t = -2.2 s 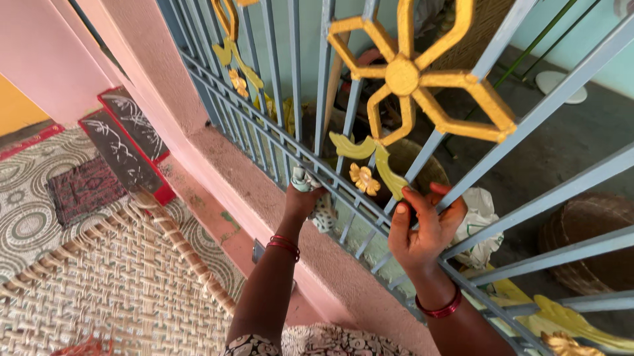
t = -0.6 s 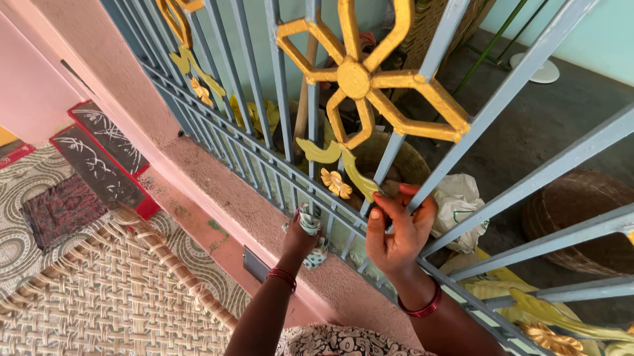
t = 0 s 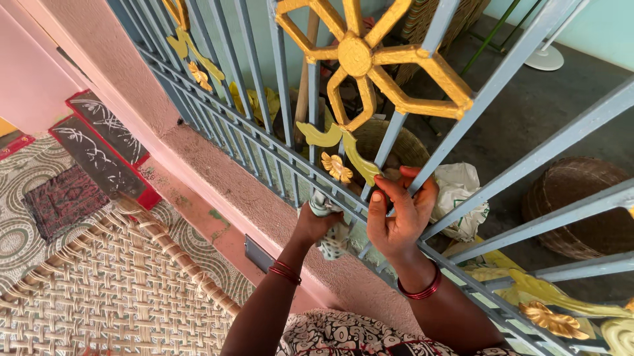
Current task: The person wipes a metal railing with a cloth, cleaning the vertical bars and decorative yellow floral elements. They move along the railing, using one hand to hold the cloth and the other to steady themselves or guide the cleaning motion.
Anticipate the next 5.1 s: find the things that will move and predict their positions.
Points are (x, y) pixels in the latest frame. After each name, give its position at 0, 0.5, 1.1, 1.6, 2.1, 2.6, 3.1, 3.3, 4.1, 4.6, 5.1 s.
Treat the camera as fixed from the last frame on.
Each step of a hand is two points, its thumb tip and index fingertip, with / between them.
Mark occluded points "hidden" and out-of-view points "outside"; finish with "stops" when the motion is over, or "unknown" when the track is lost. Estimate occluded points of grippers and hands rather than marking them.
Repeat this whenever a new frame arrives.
pale green patterned cloth: (325, 216) (326, 232) (350, 238) (342, 251) (274, 175) (289, 199) (270, 193) (261, 159) (264, 196) (266, 174) (261, 172)
left hand: (341, 216)/(340, 205) (339, 228)/(333, 219) (370, 241)/(367, 223) (356, 254)/(344, 231) (289, 173)/(284, 167) (297, 192)/(284, 180) (275, 186)/(268, 179) (279, 155)/(271, 142) (296, 214)/(282, 192) (267, 174)/(251, 152) (276, 171)/(261, 163)
right hand: (378, 191)/(379, 180) (382, 193)/(383, 181) (385, 197)/(386, 183) (385, 199)/(387, 185) (386, 198)/(389, 183) (384, 195)/(388, 182) (383, 192)/(387, 179) (381, 190)/(385, 177) (384, 187)/(388, 174) (385, 190)/(389, 177) (382, 177)/(385, 167)

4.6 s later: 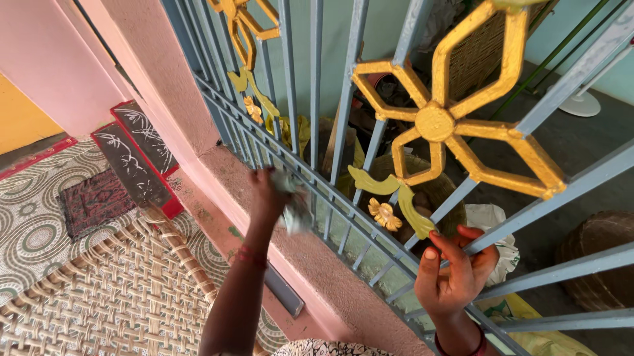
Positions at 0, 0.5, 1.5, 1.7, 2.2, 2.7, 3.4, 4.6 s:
pale green patterned cloth: (291, 201) (283, 194) (332, 241) (347, 263) (351, 308) (291, 198) (312, 171) (281, 154)
left hand: (292, 201)/(279, 177) (298, 195)/(283, 186) (334, 255)/(330, 243) (343, 274)/(345, 259) (360, 309)/(353, 262) (262, 281)/(236, 247) (201, 262)/(207, 248) (293, 157)/(280, 138)
right hand: (431, 248)/(435, 233) (426, 232)/(429, 220) (429, 234)/(432, 219) (427, 236)/(430, 223) (341, 338)/(364, 290) (308, 208)/(283, 190) (309, 200)/(299, 170) (313, 217)/(318, 196)

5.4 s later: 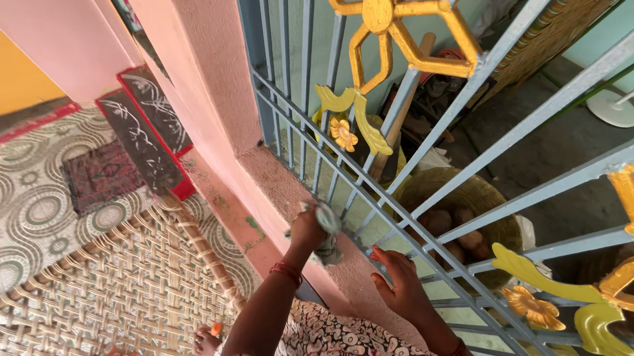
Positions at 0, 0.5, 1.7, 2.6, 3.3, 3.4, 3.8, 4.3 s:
pale green patterned cloth: (325, 227) (303, 169) (306, 213) (298, 177) (281, 165) (281, 147) (286, 161) (274, 138)
left hand: (325, 221)/(314, 200) (332, 169)/(306, 152) (323, 241)/(306, 207) (310, 178)/(303, 170) (293, 165)/(273, 159) (297, 152)/(277, 142) (303, 163)/(287, 154) (289, 133)/(274, 126)
right hand: (374, 277)/(375, 248) (376, 279)/(378, 247) (374, 273)/(381, 243) (367, 262)/(382, 234) (366, 263)/(378, 236) (366, 263)/(378, 237) (364, 262)/(376, 239) (364, 261)/(370, 240)

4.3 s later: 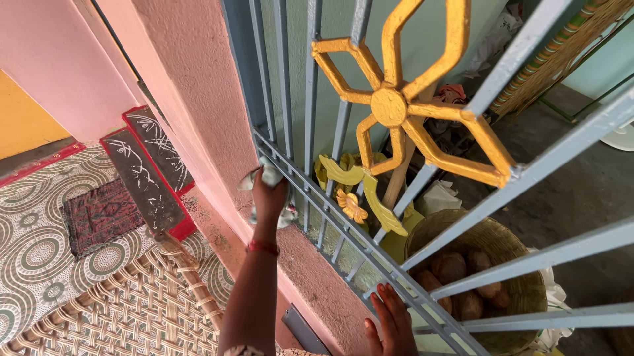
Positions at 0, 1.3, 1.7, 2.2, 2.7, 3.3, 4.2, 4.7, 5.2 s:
pale green patterned cloth: (268, 182) (236, 140) (290, 177) (332, 285) (299, 349) (398, 146) (325, 100) (296, 83) outside
left hand: (284, 176)/(268, 169) (256, 126)/(233, 119) (309, 185)/(295, 175) (297, 255)/(301, 241) (301, 300)/(330, 303) (280, 163)/(287, 146) (314, 113)/(306, 95) (305, 124)/(303, 96) (298, 128)/(298, 101)
right hand: (369, 320)/(375, 295) (350, 323)/(354, 293) (347, 316)/(354, 283) (334, 312)/(357, 261) outside/(308, 316) (383, 169)/(400, 146) unknown

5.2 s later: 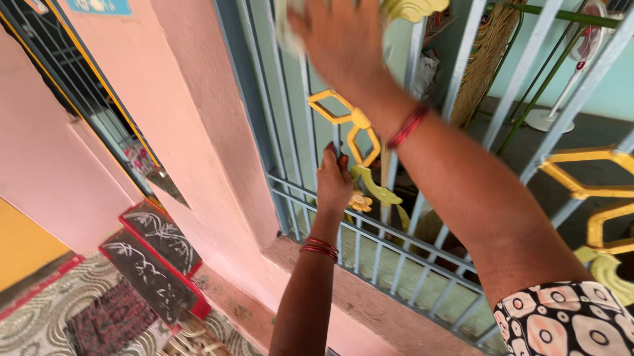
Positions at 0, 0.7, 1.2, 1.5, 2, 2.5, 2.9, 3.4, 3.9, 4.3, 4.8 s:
pale green patterned cloth: (289, 26) (275, 92) (251, 65) (279, 178) (268, 21) (297, 172) (289, 101) (305, 176) (288, 74) (306, 157) (321, 138)
left hand: (338, 166)/(333, 146) (248, 116)/(236, 88) (232, 98)/(232, 78) (234, 97)/(235, 83) (238, 101)/(237, 99) (237, 101)/(238, 100) (237, 99)/(239, 100) (239, 99)/(238, 99) (241, 101)/(240, 102) (239, 100)/(239, 97) (236, 104)/(237, 98)
right hand: (310, 29)/(310, 15) (298, 99)/(275, 88) (252, 96)/(247, 78) (272, 191)/(273, 183) (284, 52)/(262, 28) (295, 185)/(288, 172) (298, 121)/(285, 102) (322, 190)/(305, 183) (301, 91)/(288, 73) (320, 161)/(314, 144) (327, 153)/(311, 142)

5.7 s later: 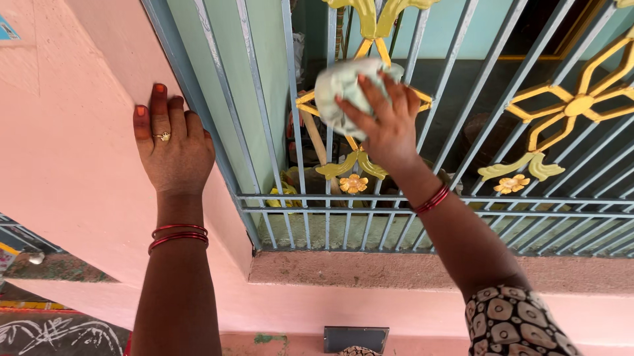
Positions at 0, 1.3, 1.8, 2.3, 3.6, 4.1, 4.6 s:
pale green patterned cloth: (352, 95) outside hidden hidden hidden outside (433, 30)
left hand: (183, 124)/(186, 129) (185, 125)/(180, 123) (185, 124)/(183, 127) (184, 124)/(182, 128) (177, 123)/(175, 127) (172, 119)/(172, 127) (172, 118)/(174, 130)
right hand: (365, 114)/(340, 95) outside unknown

